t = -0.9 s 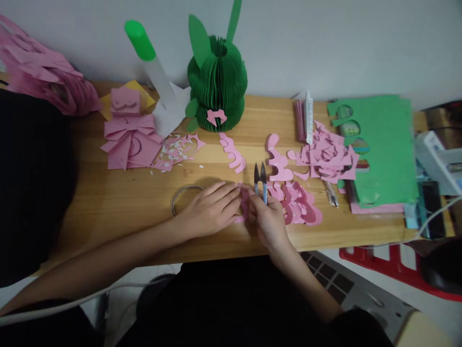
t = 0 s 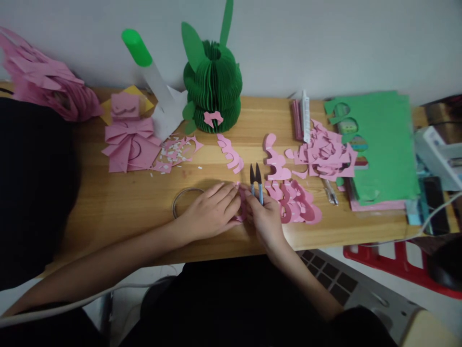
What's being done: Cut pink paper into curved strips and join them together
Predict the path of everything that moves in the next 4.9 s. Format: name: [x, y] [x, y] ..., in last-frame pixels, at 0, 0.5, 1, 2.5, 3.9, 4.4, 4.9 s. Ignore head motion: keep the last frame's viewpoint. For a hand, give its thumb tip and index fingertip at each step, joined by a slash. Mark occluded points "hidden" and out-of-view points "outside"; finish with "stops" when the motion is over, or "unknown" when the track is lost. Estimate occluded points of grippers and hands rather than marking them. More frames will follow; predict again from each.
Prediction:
blue-handled thread snips: [268, 182] [274, 182] [277, 204] [279, 207] [292, 211] [266, 184] [252, 208]
small white piece of tape: hidden [242, 190] [258, 187] [262, 199] [251, 220] [245, 200] [240, 226]
left hand: [241, 220]/[239, 197] [232, 194]/[240, 195] [256, 190]/[250, 191] [262, 202]/[261, 209] [257, 232]/[246, 226] [249, 209]/[246, 207] [237, 227]/[234, 229]

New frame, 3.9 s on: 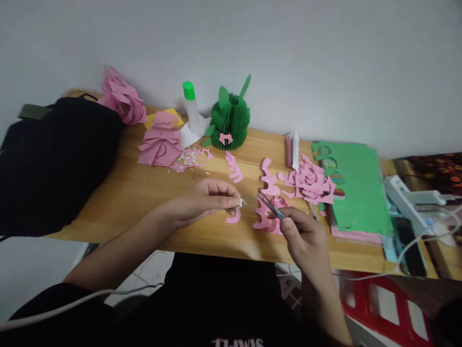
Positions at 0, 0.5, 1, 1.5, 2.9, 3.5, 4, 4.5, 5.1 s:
blue-handled thread snips: [272, 207] [256, 186] [243, 204] [238, 203] [237, 202] [250, 202] [250, 209] [250, 207] [246, 214]
wavy pink paper strip: [235, 215] [235, 215] [235, 215] [235, 206] [235, 206] [239, 204] [238, 205] [238, 203] [236, 208]
small white piece of tape: [241, 202] [240, 194] [232, 218] hidden hidden hidden hidden hidden hidden
left hand: [244, 209]/[238, 208] [241, 199]/[239, 200] [229, 218]/[227, 221] [226, 227]/[226, 222] [235, 242]/[231, 221] [228, 225]/[241, 218] [229, 237]/[241, 221] [229, 235]/[241, 221] [223, 236]/[227, 221]
right hand: [273, 217]/[269, 225] [241, 196]/[242, 199] [233, 217]/[238, 222] [232, 205]/[235, 216] [235, 207]/[238, 215] [241, 209]/[237, 217] [237, 218]/[235, 218] [238, 217]/[238, 220] [236, 221]/[235, 226]

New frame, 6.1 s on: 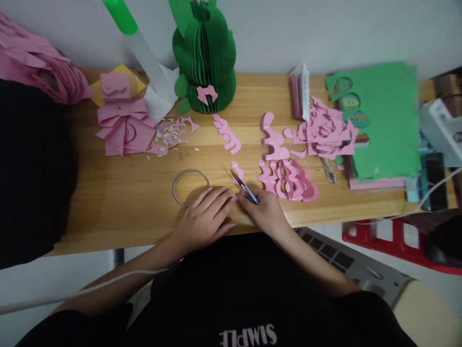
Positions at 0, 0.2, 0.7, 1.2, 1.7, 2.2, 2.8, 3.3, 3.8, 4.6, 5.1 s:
blue-handled thread snips: [245, 188] [245, 188] [242, 188] [250, 183] [295, 147] [264, 165] [266, 186] [263, 189] [256, 172] [254, 167] [258, 170]
thin roll of double-sided tape: [191, 189] [191, 189] [191, 189] [192, 186] [243, 187] [233, 192] [237, 202] [241, 207] [187, 178] [186, 183] [186, 183]
wavy pink paper strip: [238, 178] [237, 178] [237, 178] [239, 184] [244, 194] stops
left hand: [234, 222]/[234, 200] [236, 223]/[234, 200] [238, 223]/[234, 200] [206, 205]/[206, 202] [238, 213]/[252, 191] [235, 195]/[232, 171] [244, 209]/[242, 182] [246, 214]/[245, 190] [199, 192]/[205, 169] [223, 186]/[231, 179] [236, 189]/[237, 191]
right hand: [238, 196]/[240, 204] [237, 196]/[238, 203] [239, 197]/[244, 195] [239, 194]/[245, 195] [265, 164]/[278, 184] [274, 166]/[266, 189] [279, 190]/[302, 210] [275, 194]/[294, 213] [265, 176]/[277, 197] [239, 187]/[242, 191] [245, 185]/[242, 184]

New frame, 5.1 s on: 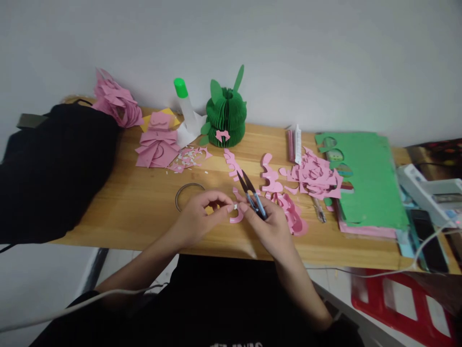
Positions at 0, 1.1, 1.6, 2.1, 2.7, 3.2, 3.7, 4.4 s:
blue-handled thread snips: [252, 195] [244, 206] [244, 210] [256, 200] [272, 198] [267, 199] [252, 194] [248, 190]
wavy pink paper strip: [238, 208] [238, 208] [238, 208] [238, 208] [240, 205] [233, 194] [237, 199] [232, 200]
small white piece of tape: [235, 206] [234, 192] [232, 188] [237, 193] hidden hidden hidden hidden
left hand: [232, 207]/[232, 210] [234, 195]/[231, 194] [232, 191]/[226, 191] [234, 215]/[236, 197] [238, 221]/[242, 209] [228, 211]/[234, 204] [220, 207]/[222, 204] [218, 206]/[217, 204]
right hand: [240, 204]/[238, 205] [250, 205]/[252, 229] [255, 207]/[245, 230] [242, 209]/[240, 207] [259, 204]/[257, 200] [257, 205]/[253, 202] [242, 199]/[248, 191] [232, 201]/[244, 187]

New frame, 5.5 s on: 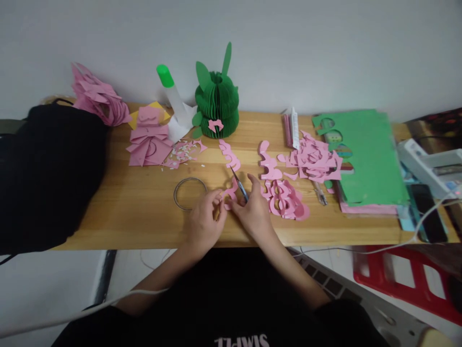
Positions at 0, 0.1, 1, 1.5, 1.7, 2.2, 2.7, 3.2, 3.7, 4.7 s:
blue-handled thread snips: [240, 186] [240, 186] [245, 178] [243, 178] [243, 179] [244, 177] [249, 176] [249, 178] [252, 188] [237, 197]
left hand: [219, 202]/[222, 192] [218, 203]/[219, 191] [219, 208]/[231, 205] [220, 208]/[230, 205] [220, 207]/[230, 202] [228, 211]/[231, 197] [220, 199]/[233, 192] [222, 199]/[236, 193] [233, 231]/[232, 206] [237, 234]/[232, 206]
right hand: [231, 200]/[245, 176] [232, 201]/[247, 177] [234, 186]/[236, 194] [232, 185]/[232, 192] [232, 186]/[232, 191] [232, 185]/[233, 189] [238, 184]/[238, 191] [236, 189]/[241, 197] [243, 198]/[248, 206] [235, 202]/[239, 211]

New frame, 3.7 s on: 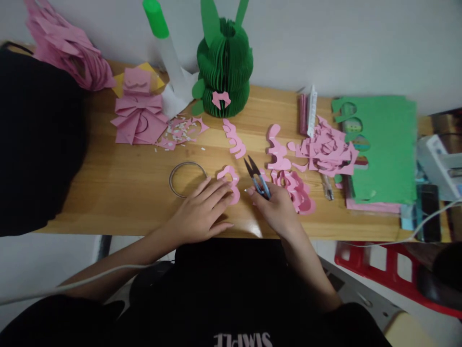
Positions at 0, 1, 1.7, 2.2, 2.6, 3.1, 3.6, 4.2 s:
blue-handled thread snips: [258, 178] [239, 186] [279, 186] [331, 194] [332, 193] [337, 195] [329, 204] [295, 201]
wavy pink paper strip: [230, 183] [228, 181] [229, 183] [266, 188] [264, 193] stops
wavy pink paper strip: [234, 139] [234, 139] [234, 139] [234, 139] [237, 142] [235, 142] [242, 194] [239, 201]
left hand: [233, 222]/[234, 196] [237, 225]/[233, 196] [223, 196]/[219, 180] [258, 193]/[258, 197] [239, 158]/[239, 152] [231, 150]/[231, 150] [234, 200]/[234, 198] [203, 193]/[204, 196]
right hand: [247, 189]/[252, 198] [236, 191]/[240, 201] [266, 193]/[268, 204] [320, 199]/[313, 211] [323, 197]/[314, 208] [327, 201]/[315, 212] [315, 210]/[304, 216] [284, 211]/[279, 216]

